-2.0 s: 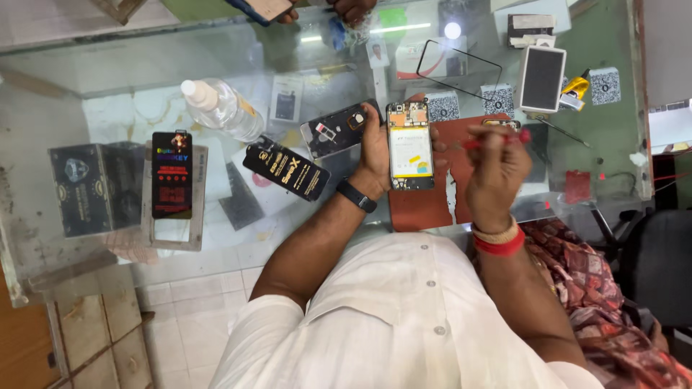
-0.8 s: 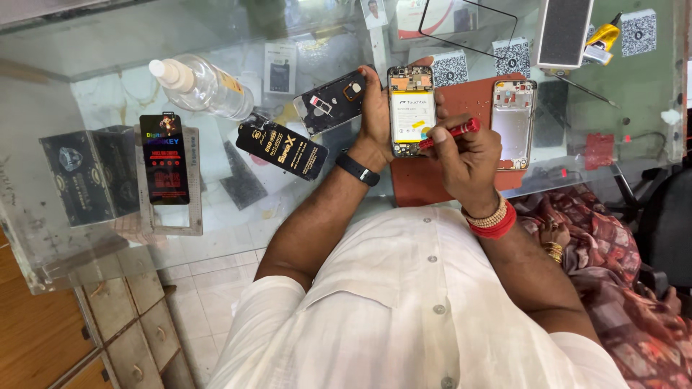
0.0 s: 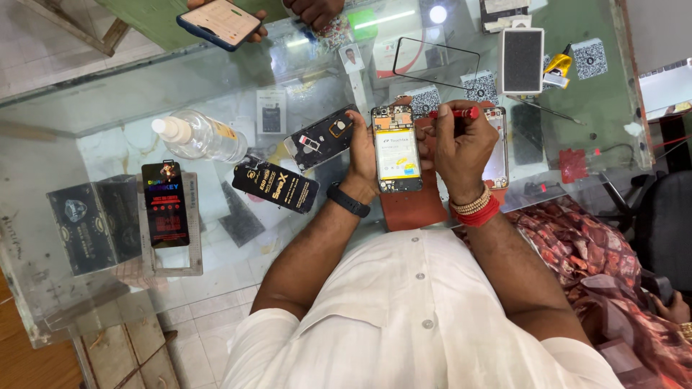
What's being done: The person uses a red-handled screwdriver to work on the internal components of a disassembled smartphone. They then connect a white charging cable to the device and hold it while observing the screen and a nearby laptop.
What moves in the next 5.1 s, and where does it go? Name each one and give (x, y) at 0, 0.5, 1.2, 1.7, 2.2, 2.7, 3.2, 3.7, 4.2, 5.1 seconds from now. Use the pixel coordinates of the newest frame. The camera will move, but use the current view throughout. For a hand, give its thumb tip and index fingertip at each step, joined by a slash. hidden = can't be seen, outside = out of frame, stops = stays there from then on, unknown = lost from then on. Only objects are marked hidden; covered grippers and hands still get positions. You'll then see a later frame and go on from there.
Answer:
opened smartphone with exposed battery: (397, 149) (394, 153) (398, 155) (404, 154) (404, 158) (402, 160) (397, 160) (403, 165) (410, 167) (409, 167)
red-handled screwdriver: (450, 113) (438, 117) (449, 115) (451, 125) (439, 132) (446, 130) (455, 132) (461, 138) (466, 141) (438, 160)
left hand: (340, 106)/(411, 91) (343, 108)/(412, 94) (368, 110)/(423, 117) (376, 112)/(423, 118) (379, 115)/(425, 124) (375, 120)/(422, 125) (368, 125)/(417, 127) (376, 131)/(422, 133) (386, 131)/(427, 137) (387, 126)/(426, 129)
right hand: (444, 106)/(442, 109) (428, 113)/(427, 112) (440, 121)/(436, 119) (436, 123)/(439, 126) (424, 137)/(434, 130) (419, 142)/(434, 133) (421, 141)/(441, 134) (426, 143)/(448, 140) (432, 146)/(453, 141) (424, 154)/(432, 149)

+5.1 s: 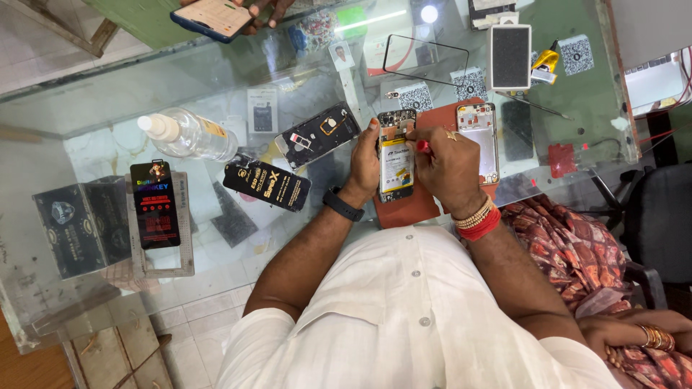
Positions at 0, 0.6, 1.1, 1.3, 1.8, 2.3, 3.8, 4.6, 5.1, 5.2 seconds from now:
opened smartphone with exposed battery: (396, 156) (397, 158) (394, 158) (394, 156) (394, 154) (394, 154) (397, 164) (380, 141) (373, 139) (371, 139)
red-handled screwdriver: (424, 148) (431, 150) (432, 161) (431, 163) (417, 148) (420, 142) (439, 191) outside (545, 346) (541, 337)
left hand: (372, 115)/(412, 117) (374, 115)/(410, 125) (369, 116)/(403, 120) (371, 117)/(406, 121) (374, 113)/(411, 113) (376, 110)/(410, 114) (398, 160)/(412, 145) (340, 112)/(391, 91) (324, 115)/(383, 91) (320, 115)/(383, 90)
right hand: (410, 143)/(418, 137) (412, 146)/(427, 140) (409, 152)/(428, 149) (407, 146)/(427, 149) (403, 141)/(412, 138) (406, 137)/(412, 129) (408, 157)/(433, 172) outside/(502, 377) outside/(491, 388) (487, 355)/(474, 333)

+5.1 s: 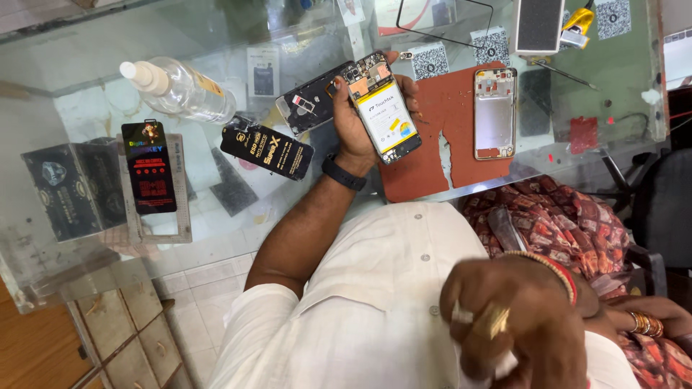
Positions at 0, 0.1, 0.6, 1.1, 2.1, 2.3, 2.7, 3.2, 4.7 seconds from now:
opened smartphone with exposed battery: (383, 108) (380, 107) (382, 108) (384, 109) (379, 108) (381, 108) (381, 108) (389, 117) (400, 127)
red-handled screwdriver: (560, 326) (557, 317) (443, 161) (451, 157) (456, 149) (457, 146) (454, 146) (457, 144) (464, 122)
left hand: (332, 78)/(396, 55) (327, 78)/(396, 53) (335, 65)/(407, 58) (337, 65)/(410, 58) (331, 71)/(404, 57) (331, 71)/(404, 57) (330, 72)/(405, 58) (342, 77)/(420, 77) (363, 80)/(432, 83)
right hand: outside/(497, 366) (498, 333)/(485, 311) (414, 156)/(424, 146) (430, 145)/(431, 141) (421, 152)/(426, 146) (422, 150)/(426, 144) (421, 150)/(428, 141) (423, 157)/(433, 147) (448, 127)/(446, 113)

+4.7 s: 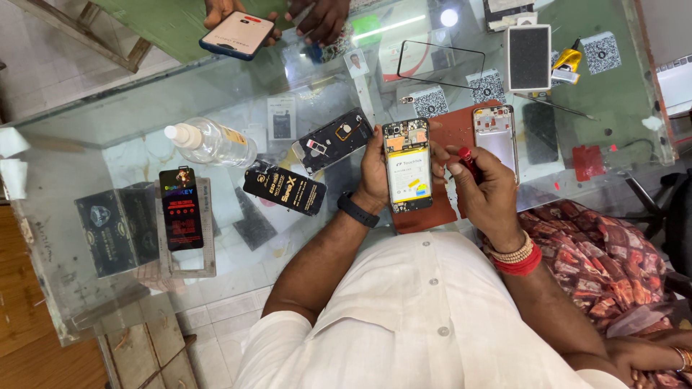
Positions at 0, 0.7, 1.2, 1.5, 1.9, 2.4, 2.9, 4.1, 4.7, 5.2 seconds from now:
red-handled screwdriver: (467, 159) (464, 164) (463, 163) (484, 156) (473, 149) (464, 157) (475, 140) (416, 202) (413, 203) (409, 201)
left hand: (371, 124)/(435, 125) (379, 125)/(441, 136) (379, 128)/(440, 133) (390, 134)/(438, 130) (393, 140)/(442, 130) (397, 147)/(433, 130) (398, 150)/(436, 131) (382, 133)/(434, 132) (383, 131)/(438, 139) (385, 131)/(434, 135)
right hand: (452, 164)/(450, 151) (445, 170)/(445, 158) (442, 171)/(445, 155) (452, 162)/(460, 154) (441, 151)/(452, 146) (438, 157)/(443, 155) (444, 147)/(460, 149) (426, 185)/(405, 155) (427, 188)/(401, 157) (419, 183)/(399, 156)

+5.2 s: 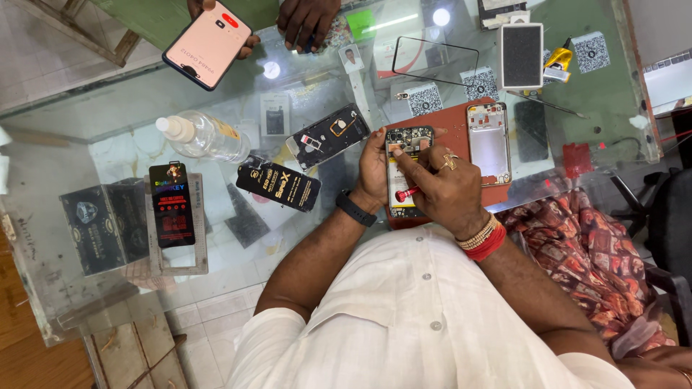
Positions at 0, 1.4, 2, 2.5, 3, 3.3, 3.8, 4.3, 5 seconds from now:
opened smartphone with exposed battery: (407, 173) (405, 161) (406, 161) (407, 161) (405, 151) (406, 151) (407, 151) (411, 152) (413, 152)
red-handled screwdriver: (405, 194) (413, 207) (417, 197) (453, 175) (444, 155) (451, 150) (448, 146) (455, 146) (457, 146)
left hand: (381, 125)/(430, 129) (373, 119)/(430, 123) (373, 117)/(426, 118) (375, 119)/(425, 119) (372, 120)/(397, 113) (378, 122)/(395, 113) stops
right hand: (415, 177)/(395, 149) (403, 183)/(399, 172) (422, 185)/(406, 163) (440, 158)/(433, 146) (430, 155)/(424, 150) (417, 152)/(415, 145) (414, 155)/(409, 147) (420, 154)/(413, 147) (421, 151)/(420, 154)

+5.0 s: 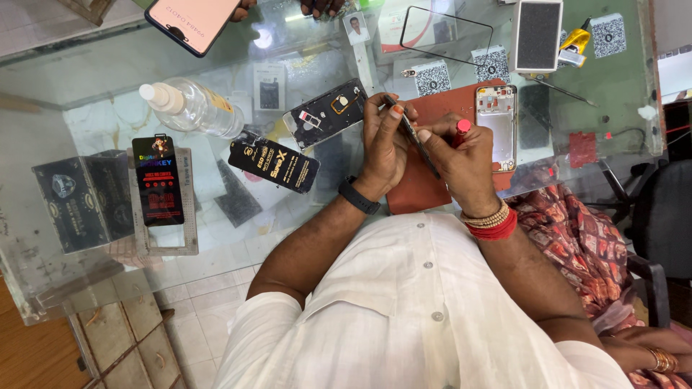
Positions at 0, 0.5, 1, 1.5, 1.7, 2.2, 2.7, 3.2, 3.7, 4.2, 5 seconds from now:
red-handled screwdriver: (461, 133) (460, 133) (459, 134) (458, 135) (458, 136) (461, 140) (454, 141) (456, 137) (461, 133) (463, 133) (430, 160)

